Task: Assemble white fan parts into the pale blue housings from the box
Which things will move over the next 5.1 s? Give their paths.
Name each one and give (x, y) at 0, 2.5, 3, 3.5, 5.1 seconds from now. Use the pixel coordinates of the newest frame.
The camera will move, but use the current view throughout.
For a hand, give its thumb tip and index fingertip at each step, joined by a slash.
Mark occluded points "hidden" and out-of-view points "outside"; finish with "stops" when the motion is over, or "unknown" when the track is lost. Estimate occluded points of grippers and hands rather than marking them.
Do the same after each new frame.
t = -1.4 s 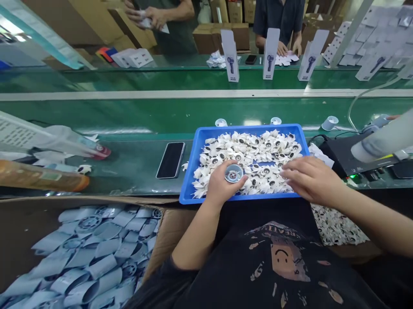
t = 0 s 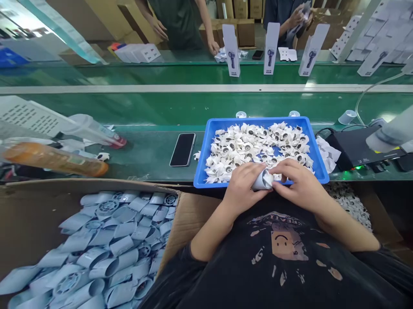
pale blue fan housing: (262, 180) (210, 118) stops
pale blue fan housing: hidden hidden (112, 217) (256, 185) (256, 161)
translucent dispenser bottle with green lid: (394, 133) (394, 133) hidden hidden (383, 121)

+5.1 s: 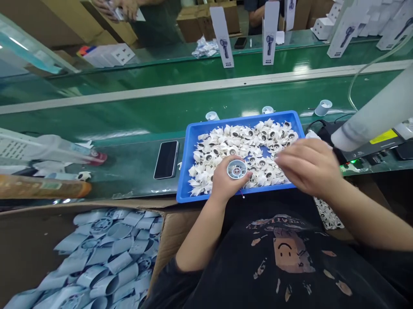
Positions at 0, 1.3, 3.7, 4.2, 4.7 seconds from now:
pale blue fan housing: (236, 170) (245, 196) (202, 118) stops
translucent dispenser bottle with green lid: (378, 112) (378, 112) (378, 112) (391, 108) outside
left hand: (250, 171)/(241, 162) (259, 196)/(257, 177) unknown
right hand: (269, 160)/(266, 160) (258, 193)/(255, 190) (323, 188)/(315, 185) (375, 116)/(394, 87) outside/(406, 76)

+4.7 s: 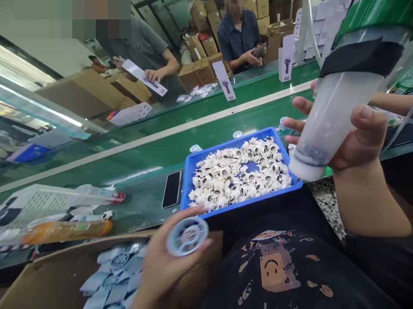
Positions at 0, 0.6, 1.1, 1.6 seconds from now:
pale blue fan housing: hidden (293, 213) (267, 199) hidden
translucent dispenser bottle with green lid: (342, 103) (341, 121) (345, 113) (326, 106)

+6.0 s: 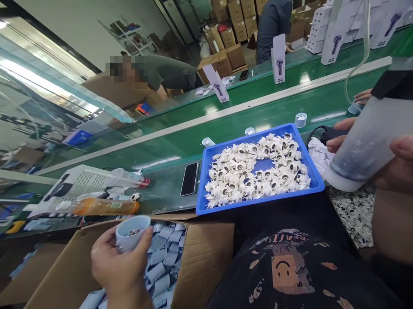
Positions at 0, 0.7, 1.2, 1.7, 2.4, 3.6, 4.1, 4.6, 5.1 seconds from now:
pale blue fan housing: (132, 233) (308, 216) (286, 202) (227, 183) (228, 186) (261, 202) (262, 186) (247, 182) (208, 130)
translucent dispenser bottle with green lid: (373, 133) (398, 126) (391, 121) (347, 88) stops
white fan impeller: hidden hidden hidden hidden hidden hidden (264, 185) (247, 182) (208, 129)
left hand: (165, 221)/(141, 221) (340, 241)/(314, 212) (298, 217)/(288, 187) (231, 183)/(229, 173) (235, 189)/(232, 174) (271, 204)/(266, 187) (268, 190)/(263, 172) (257, 190)/(246, 167) (212, 135)/(205, 127)

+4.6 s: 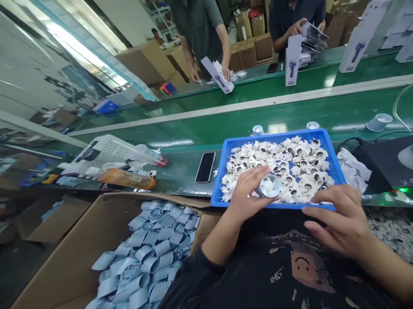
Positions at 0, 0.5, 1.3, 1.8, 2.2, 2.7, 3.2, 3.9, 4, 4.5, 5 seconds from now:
pale blue fan housing: (268, 185) (233, 123) (216, 129) (269, 183) (283, 198) (298, 203) (299, 185) (326, 186) (309, 191) (274, 194) (273, 199)
white fan impeller: (268, 185) (233, 122) (216, 128) (272, 181) (285, 199) (298, 202) (289, 198) (279, 193) (282, 197) hidden hidden
left hand: (277, 195)/(271, 170) (237, 129)/(231, 119) (223, 132)/(216, 129) (275, 194)/(280, 169) (286, 217)/(296, 190) (302, 230)/(306, 186) (280, 163)/(308, 161) (294, 195)/(294, 178) (305, 210)/(300, 183) (282, 204)/(277, 182) (288, 214)/(278, 185)
right hand: (306, 216)/(304, 210) (348, 233)/(341, 226) (334, 228)/(329, 224) (279, 204)/(273, 186) (291, 226)/(290, 202) (319, 194)/(294, 174) unknown

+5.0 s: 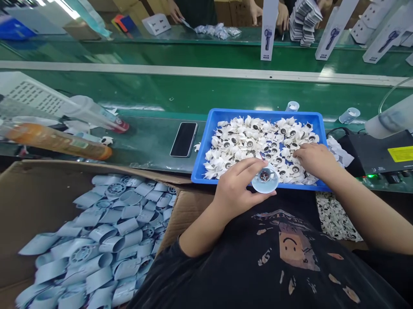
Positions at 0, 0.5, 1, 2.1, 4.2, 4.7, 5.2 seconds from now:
pale blue fan housing: (265, 179) (260, 178) (272, 180) (279, 184) (287, 171) (294, 176) (264, 162)
translucent dispenser bottle with green lid: (392, 118) (392, 118) (392, 118) (392, 118) (392, 118) (392, 118) outside
white fan impeller: hidden hidden (296, 173) (279, 183) hidden hidden hidden
left hand: (278, 193)/(272, 165) (273, 193)/(264, 164) (283, 196)/(279, 169) (289, 190)/(278, 172) (268, 148)/(291, 150) (299, 196)/(300, 162) (251, 162)/(267, 153)
right hand: (301, 156)/(295, 158) (296, 157)/(292, 162) (301, 171)/(291, 170) (289, 208)/(291, 193) (289, 184)/(286, 166) (312, 171)/(283, 164) outside

